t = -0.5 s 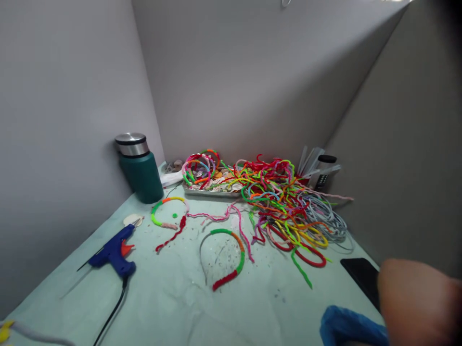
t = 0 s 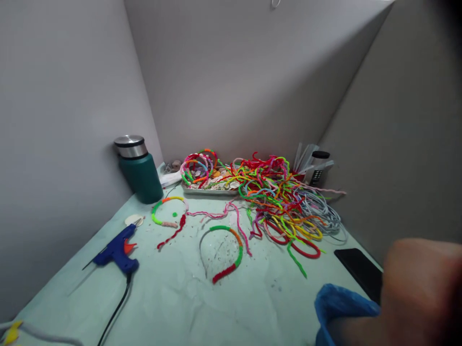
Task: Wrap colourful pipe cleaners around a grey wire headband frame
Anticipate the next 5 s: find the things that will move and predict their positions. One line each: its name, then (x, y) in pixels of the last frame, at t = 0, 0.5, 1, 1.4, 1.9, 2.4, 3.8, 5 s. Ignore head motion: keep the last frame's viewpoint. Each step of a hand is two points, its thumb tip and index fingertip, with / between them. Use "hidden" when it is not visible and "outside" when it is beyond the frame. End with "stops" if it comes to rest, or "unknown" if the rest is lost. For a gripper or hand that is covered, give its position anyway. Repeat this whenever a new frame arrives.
wire headband partly wrapped in red, green and orange: (222, 228) (222, 228) (221, 229) (218, 221) (219, 227) (218, 229) (226, 236) (223, 235)
light pink pipe cleaner: (230, 203) (230, 203) (230, 203) (230, 203) (230, 203) (230, 203) (225, 208) (198, 205)

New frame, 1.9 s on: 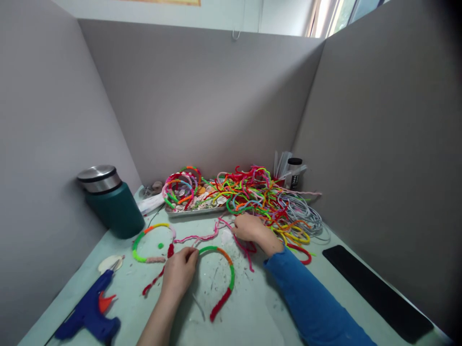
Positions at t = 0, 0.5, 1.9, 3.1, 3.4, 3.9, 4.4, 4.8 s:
wire headband partly wrapped in red, green and orange: (212, 249) (211, 252) (220, 260) stops
light pink pipe cleaner: (219, 220) (219, 220) (216, 228) (186, 230) (187, 235) (194, 240) stops
left hand: (195, 250)/(198, 255) (195, 256)/(199, 255) (204, 262)/(208, 261) (154, 236)/(158, 237) (151, 241)/(153, 238) (198, 241)/(199, 236) (189, 238)/(192, 239) (188, 238)/(189, 238)
right hand: (234, 229)/(237, 229) (233, 228)/(238, 228) (214, 226)/(212, 228) (212, 225)/(212, 228) (213, 229)/(212, 235) (200, 243)/(198, 250) (204, 236)/(205, 245) (203, 231)/(202, 238)

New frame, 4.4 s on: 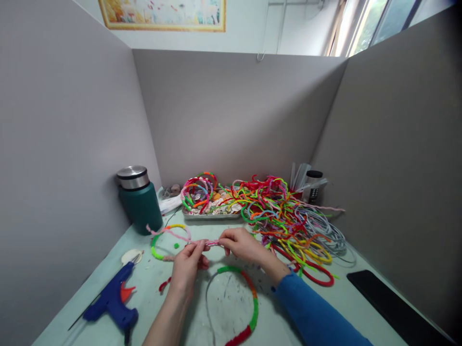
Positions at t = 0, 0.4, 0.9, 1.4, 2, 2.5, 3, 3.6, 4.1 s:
light pink pipe cleaner: (209, 243) (207, 241) (202, 241) (212, 268) (233, 315) (233, 316) (234, 316) (235, 308) (213, 243)
left hand: (207, 240)/(208, 242) (206, 240)/(205, 241) (190, 238)/(191, 236) (189, 237)/(194, 234) (222, 253)/(230, 257) (223, 254)/(225, 270) (225, 254)/(224, 274) (226, 253)/(229, 255) (217, 245)/(217, 247)
right hand: (220, 241)/(221, 250) (220, 235)/(218, 242) (236, 238)/(236, 245) (247, 246)/(250, 250) (217, 236)/(213, 237) (214, 238)/(212, 241) (213, 236)/(212, 240) (222, 225)/(222, 229) (215, 237)/(215, 242)

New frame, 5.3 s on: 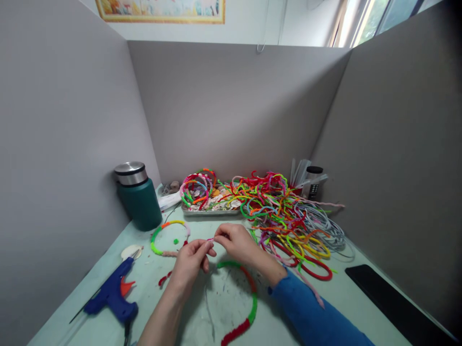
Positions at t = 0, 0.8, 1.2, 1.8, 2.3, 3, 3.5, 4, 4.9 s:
wire headband partly wrapped in red, green and orange: (231, 263) (231, 263) (229, 262) (229, 257) (230, 257) (230, 260) (230, 260) (231, 251) (212, 235)
light pink pipe cleaner: (283, 259) (288, 257) (291, 254) (281, 245) (281, 245) (282, 246) (275, 238) (267, 231) (210, 243)
left hand: (213, 241)/(213, 249) (216, 245)/(213, 255) (210, 263)/(213, 267) (219, 247)/(216, 261) (222, 250)/(216, 262) (221, 258)/(220, 261) (220, 257)/(219, 261) (219, 250)/(220, 255) (204, 237)/(204, 242)
right hand: (216, 238)/(216, 242) (220, 241)/(221, 244) (224, 244)/(224, 246) (223, 245)/(220, 247) (223, 248)/(219, 251) (224, 251)/(220, 254) (223, 248)/(220, 250) (221, 249)/(222, 252) (213, 251)/(214, 245)

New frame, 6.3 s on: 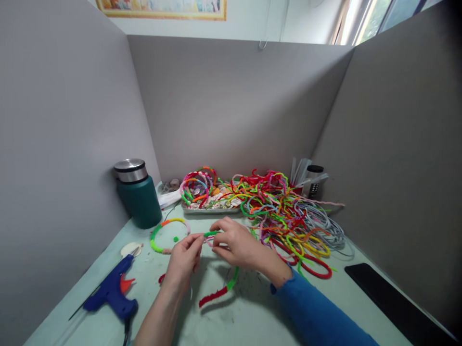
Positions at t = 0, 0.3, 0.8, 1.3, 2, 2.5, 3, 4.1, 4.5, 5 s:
left hand: (206, 234)/(206, 238) (205, 234)/(202, 245) (206, 234)/(206, 240) (205, 232)/(201, 245) (206, 233)/(204, 244) (209, 235)/(204, 246) (209, 235)/(203, 250) (209, 236)/(206, 250) (211, 238)/(208, 246) (214, 239)/(210, 243)

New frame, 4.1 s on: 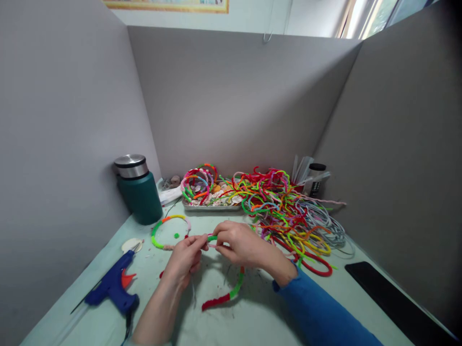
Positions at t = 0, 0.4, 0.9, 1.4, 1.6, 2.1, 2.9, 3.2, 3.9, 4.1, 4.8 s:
light pink pipe cleaner: (212, 245) (213, 244) (212, 245) (214, 246) (212, 247) (215, 238) (217, 236) (216, 235) (218, 246) (218, 248) (214, 250)
left hand: (209, 232)/(206, 247) (211, 235)/(209, 242) (214, 235)/(210, 240) (212, 235)/(209, 241) (213, 236)/(209, 240) (213, 236)/(208, 240) (217, 237)/(216, 241) stops
right hand: (217, 247)/(219, 250) (218, 247)/(219, 249) (216, 250)/(216, 251) (217, 248)/(223, 250) (218, 251)/(223, 254) (216, 238)/(221, 240) (220, 231)/(220, 236) (221, 230)/(220, 235) (225, 249)/(224, 251) (225, 254)/(223, 257) (214, 255)/(217, 254)

